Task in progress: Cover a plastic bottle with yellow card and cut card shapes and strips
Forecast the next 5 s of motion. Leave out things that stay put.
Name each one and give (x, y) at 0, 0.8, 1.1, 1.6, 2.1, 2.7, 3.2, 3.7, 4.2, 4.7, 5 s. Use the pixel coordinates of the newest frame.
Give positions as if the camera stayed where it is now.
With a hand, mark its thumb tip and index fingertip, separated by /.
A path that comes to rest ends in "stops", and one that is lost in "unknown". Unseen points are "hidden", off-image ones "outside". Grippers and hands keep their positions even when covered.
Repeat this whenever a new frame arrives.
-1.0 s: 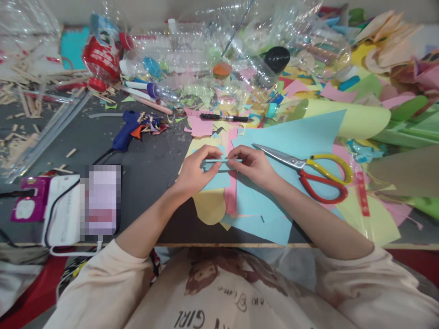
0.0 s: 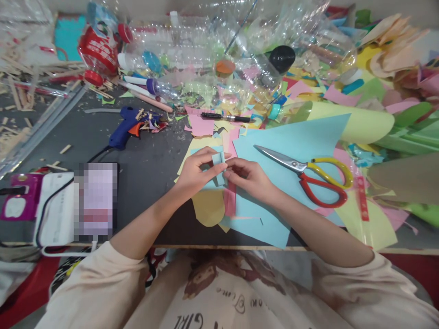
narrow folded light blue card strip: (219, 164) (227, 169) (227, 168) (222, 167) (221, 169) (225, 169) (226, 169) (231, 165) (234, 149) (237, 147) (238, 146)
dark blue hot glue gun: (130, 122) (130, 122) (130, 122) (130, 122) (130, 122) (130, 122) (130, 122) (130, 122) (132, 118) (135, 110) (171, 141)
left hand: (231, 164)/(230, 161) (230, 189)/(232, 145) (233, 191)/(233, 143) (227, 165)/(223, 138) (228, 167)/(221, 144) (229, 167)/(221, 168) (227, 168)/(219, 170) (216, 154)/(217, 150) (142, 134)/(121, 121) (145, 137)/(121, 118) (177, 153)/(162, 140)
right hand: (221, 174)/(221, 174) (222, 169)/(229, 170) (224, 168)/(228, 169) (218, 173)/(226, 174) (219, 178)/(224, 177) (219, 175)/(230, 175) (218, 176)/(231, 175) (228, 167)/(235, 168) (235, 150)/(243, 153) (237, 148)/(245, 151) (238, 147)/(245, 151)

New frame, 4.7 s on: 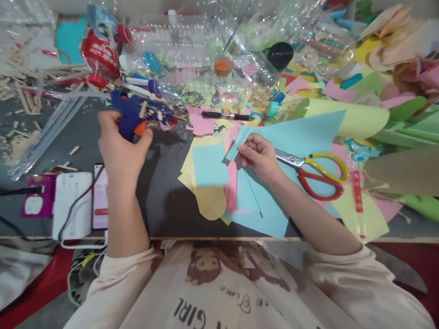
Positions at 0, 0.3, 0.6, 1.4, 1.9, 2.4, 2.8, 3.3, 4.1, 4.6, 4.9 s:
narrow folded light blue card strip: (237, 145) (237, 144) (236, 144) (236, 144) (234, 149) (229, 159) (227, 163) (227, 163) (234, 146) (231, 152) (229, 156)
dark blue hot glue gun: (139, 111) (173, 140) (183, 146) (189, 150) (188, 150) (184, 146) (179, 142) (176, 140) (190, 152) (187, 150) (184, 147)
left hand: (148, 137)/(125, 120) (179, 152)/(164, 139) (182, 158)/(176, 145) (183, 159)/(180, 152) (183, 158)/(181, 145) (180, 156)/(176, 149) (177, 154)/(170, 147) (177, 152)/(167, 138) (183, 159)/(182, 143) stops
right hand: (236, 146)/(244, 149) (237, 145)/(244, 149) (236, 145)/(243, 149) (236, 146)/(243, 148) (233, 151)/(238, 153) (223, 164)/(232, 162) (222, 168)/(231, 165) (222, 169)/(232, 166) (234, 149)/(240, 151) (231, 155)/(236, 156) (228, 159)/(234, 160)

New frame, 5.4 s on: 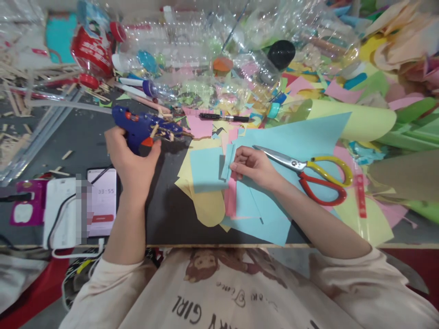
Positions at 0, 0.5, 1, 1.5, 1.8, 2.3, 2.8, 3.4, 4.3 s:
narrow folded light blue card strip: (228, 162) (233, 158) (234, 156) (229, 161) (224, 164) (221, 164) (221, 165) (222, 164) (218, 168)
left hand: (152, 148)/(131, 134) (154, 138)/(139, 125) (225, 164)/(221, 148) (226, 173)/(217, 148) (221, 171)/(213, 143) (221, 170)/(213, 143) (219, 168)/(213, 144) (219, 164)/(218, 166) (222, 168)/(220, 170)
right hand: (227, 166)/(235, 165) (231, 161)/(237, 161) (231, 159)/(233, 158) (226, 165)/(231, 163) (226, 165)/(231, 163) (222, 167)/(228, 167) (224, 164)/(227, 167) (224, 162)/(228, 167) (221, 168)/(223, 171)

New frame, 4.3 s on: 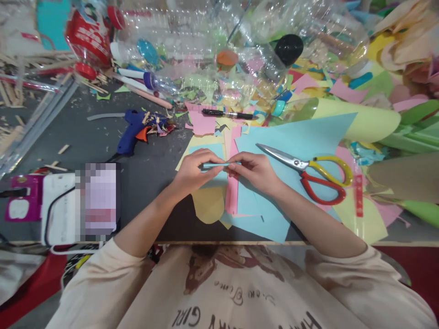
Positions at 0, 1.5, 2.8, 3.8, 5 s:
left hand: (225, 166)/(223, 168) (217, 159)/(212, 152) (220, 157)/(216, 161) (217, 159)/(218, 161) (221, 163)/(220, 164)
right hand: (225, 166)/(226, 168) (232, 162)/(232, 165) (233, 161)/(233, 163) (238, 158)/(229, 153) (229, 165)/(217, 164)

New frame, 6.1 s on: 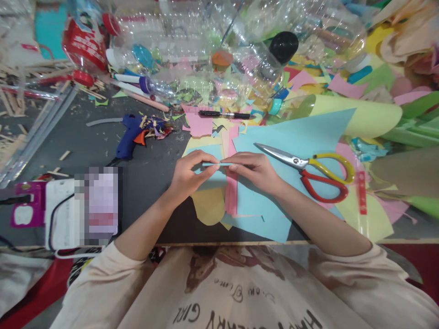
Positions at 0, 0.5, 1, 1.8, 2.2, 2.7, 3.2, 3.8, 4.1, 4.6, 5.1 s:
narrow folded light blue card strip: (220, 164) (222, 164) (219, 157) (231, 137) (231, 139) (227, 141) stops
small light blue card rectangle: (213, 180) (213, 180) (213, 180) (209, 169) (209, 168) (218, 180) (219, 173) (222, 181) stops
left hand: (219, 164)/(217, 167) (220, 166)/(225, 167) (213, 158)/(211, 159) (200, 155)/(201, 152) (205, 154)/(203, 155) (217, 161)/(213, 162) (213, 157)/(210, 157) (218, 165)/(221, 162) stops
right hand: (226, 167)/(215, 166) (226, 167)/(217, 168) (231, 156)/(228, 159) (241, 146)/(241, 146) (254, 140)/(252, 159) (226, 166)/(230, 169) (238, 153)/(240, 161) (228, 165)/(226, 161) (229, 164)/(224, 163) (228, 168)/(221, 163) (225, 167)/(223, 163)

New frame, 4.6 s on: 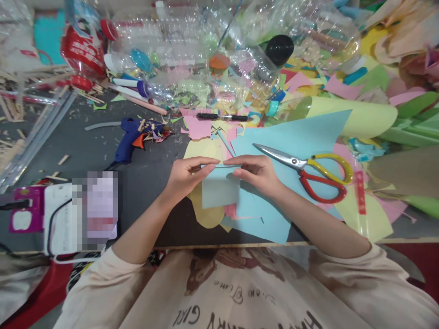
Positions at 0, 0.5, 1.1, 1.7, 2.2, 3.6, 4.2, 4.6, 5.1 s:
left hand: (217, 165)/(219, 165) (216, 166)/(220, 165) (218, 169)/(220, 169) (216, 166)/(217, 164) (213, 162)/(216, 158) (207, 159)/(206, 160) (218, 166)/(219, 167) stops
right hand: (227, 171)/(220, 166) (223, 169)/(221, 165) (223, 167)/(222, 173) (225, 165)/(226, 171) (228, 160)/(226, 163) (230, 159)/(227, 163) (222, 168)/(221, 171) stops

